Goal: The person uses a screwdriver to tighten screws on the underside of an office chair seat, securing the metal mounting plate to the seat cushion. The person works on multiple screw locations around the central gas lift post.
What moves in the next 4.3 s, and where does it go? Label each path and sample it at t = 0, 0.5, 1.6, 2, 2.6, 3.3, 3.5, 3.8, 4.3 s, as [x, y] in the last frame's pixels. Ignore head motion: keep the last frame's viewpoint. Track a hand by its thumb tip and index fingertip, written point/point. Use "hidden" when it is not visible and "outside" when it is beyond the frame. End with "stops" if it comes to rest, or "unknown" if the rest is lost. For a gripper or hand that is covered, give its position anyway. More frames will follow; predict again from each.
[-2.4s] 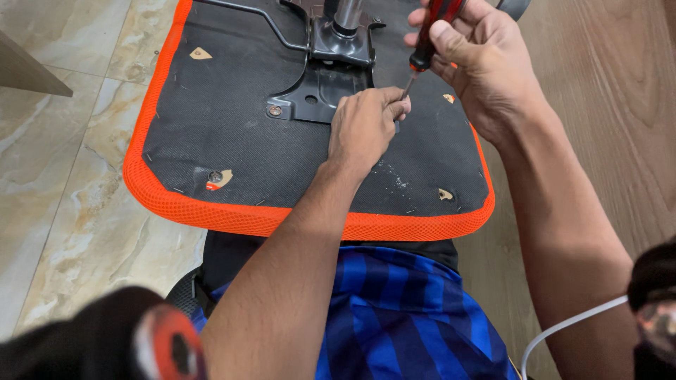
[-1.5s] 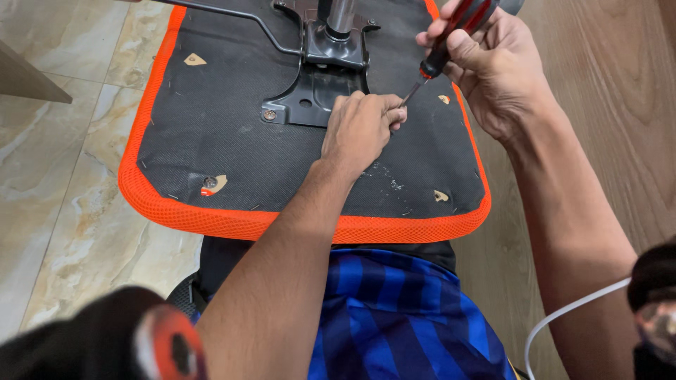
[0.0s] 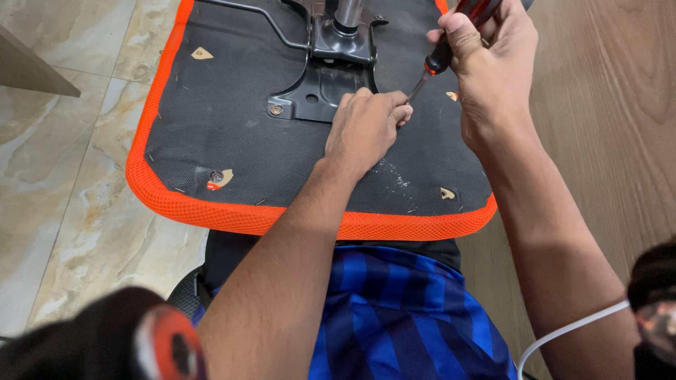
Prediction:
red and black screwdriver: [436, 61] [427, 62] [440, 66] [465, 56] [426, 130] [377, 54] [375, 50] [386, 41] [319, 30]
left hand: [411, 108]/[401, 124] [408, 104]/[409, 102] [409, 112]/[408, 108] [385, 90]/[396, 88] [374, 81]/[387, 77] [249, 86]/[255, 73] [258, 89]/[265, 81] [249, 77]/[256, 67] [200, 77]/[211, 61]
right hand: [453, 12]/[458, 9] [445, 26]/[446, 6] [460, 19]/[462, 17] [502, 8]/[502, 14] [398, 85]/[400, 94] outside/[398, 16] outside/[398, 12] outside outside/[348, 6]

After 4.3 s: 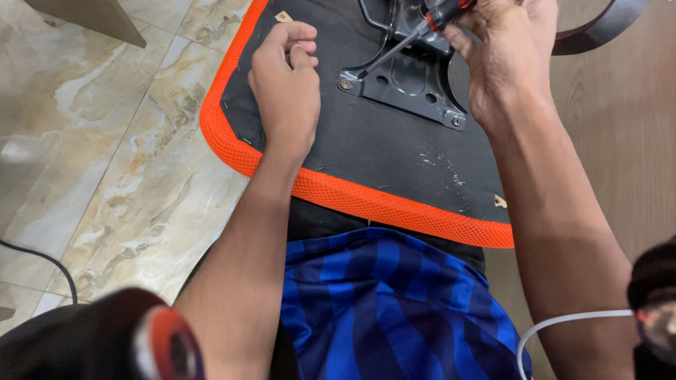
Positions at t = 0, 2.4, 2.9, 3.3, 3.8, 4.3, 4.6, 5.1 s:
red and black screwdriver: [437, 17] [351, 18] [286, 35] [286, 35] [271, 37] [277, 44] [280, 47] [284, 48]
dark metal screw: [281, 136] [281, 136] [281, 136] [281, 136] [274, 130] [266, 125] stops
left hand: [300, 46]/[313, 33] [267, 74]/[289, 57] [205, 101]/[233, 80] [224, 96]/[251, 72] [272, 84]/[284, 78] [271, 81]/[283, 70] [275, 82]/[284, 69] [277, 87]/[285, 76]

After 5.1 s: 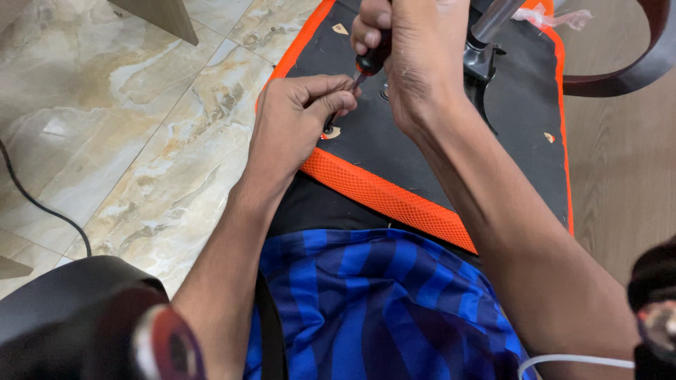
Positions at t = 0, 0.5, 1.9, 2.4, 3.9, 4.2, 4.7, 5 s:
red and black screwdriver: [368, 63] [365, 51] [358, 55] [367, 59] [356, 57] [361, 41] [368, 37] [375, 31]
left hand: [349, 97]/[357, 88] [343, 97]/[348, 88] [348, 98]/[347, 87] [356, 96]/[355, 85] [353, 94]/[353, 86] [351, 91]/[353, 80] [345, 99]/[351, 92] [348, 104]/[345, 95]
right hand: outside/[391, 9] [357, 13]/outside [362, 33]/[361, 11] [358, 31]/[375, 14] [363, 39]/[357, 18] [347, 36]/[359, 17] [363, 38]/outside [358, 40]/[374, 2]

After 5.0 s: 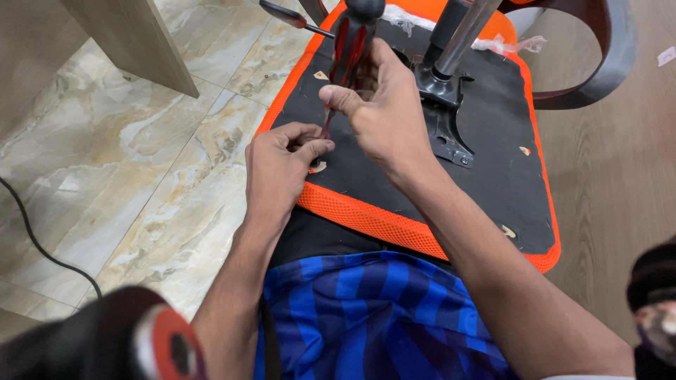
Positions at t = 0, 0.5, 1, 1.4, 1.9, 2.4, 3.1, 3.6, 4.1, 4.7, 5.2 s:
red and black screwdriver: [340, 81] [345, 79] [338, 85] [330, 90] [335, 86] [332, 88] [338, 90] [335, 89] [331, 89] [329, 90] [336, 91]
left hand: [326, 144]/[323, 136] [328, 141]/[325, 132] [328, 139]/[325, 129] [327, 134]/[328, 123] [329, 135]/[331, 126] [322, 135]/[320, 125] [333, 131]/[330, 124] [325, 125]/[329, 119] [327, 124]/[330, 122] [325, 124]/[331, 113] [334, 124]/[336, 113]
right hand: [326, 92]/[335, 60] [323, 96]/[333, 70] [318, 96]/[325, 66] [330, 98]/[320, 54] [330, 103]/[330, 63] [324, 104]/[324, 78] [330, 103]/[331, 66] [316, 101]/[324, 74] [320, 102]/[323, 71] [331, 105]/[326, 57] [336, 105]/[331, 58]

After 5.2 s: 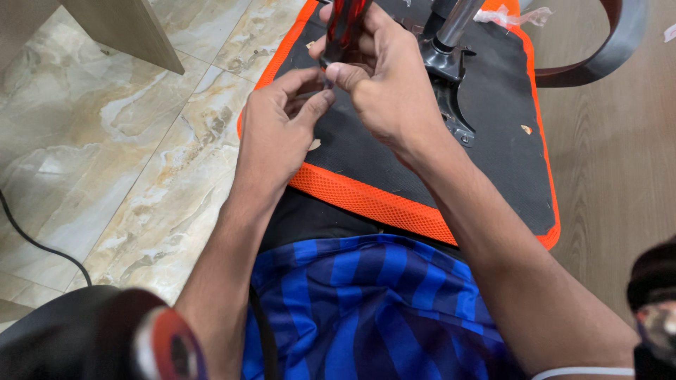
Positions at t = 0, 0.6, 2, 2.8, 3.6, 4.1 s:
red and black screwdriver: [333, 56] [334, 61] [227, 33] [241, 37] stops
left hand: [330, 94]/[333, 82] [327, 100]/[339, 91] [263, 76]/[270, 68] [274, 79]/[280, 70] stops
right hand: [333, 71]/[328, 16] [345, 77]/[325, 29] [302, 142]/[302, 128] [306, 141]/[304, 133] [315, 143]/[303, 137] [309, 139]/[306, 130]

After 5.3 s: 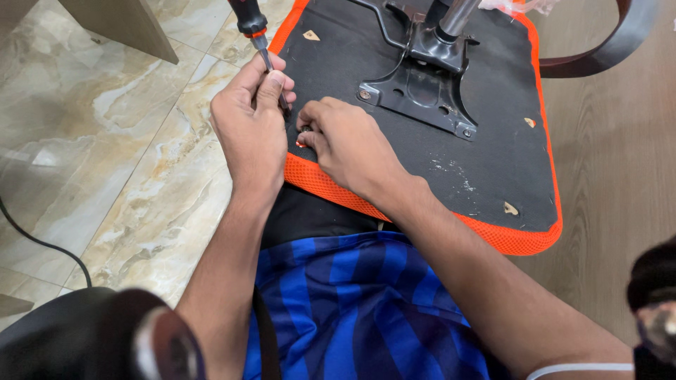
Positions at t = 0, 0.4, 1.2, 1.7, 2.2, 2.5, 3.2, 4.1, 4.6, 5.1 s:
red and black screwdriver: [252, 23] [256, 26] [263, 25] [263, 27] [266, 29] [269, 29] [276, 28] stops
left hand: [277, 71]/[286, 65] [280, 74]/[289, 67] [284, 72]/[294, 68] [284, 74]/[294, 68] [285, 75]/[295, 72] stops
right hand: [302, 140]/[306, 130] [301, 143]/[298, 123] [302, 138]/[317, 126] [302, 143]/[298, 127] [305, 135]/[306, 128] [313, 139]/[301, 130] [314, 139]/[300, 131] [304, 138]/[317, 126] [312, 139]/[296, 117] [314, 140]/[308, 126]

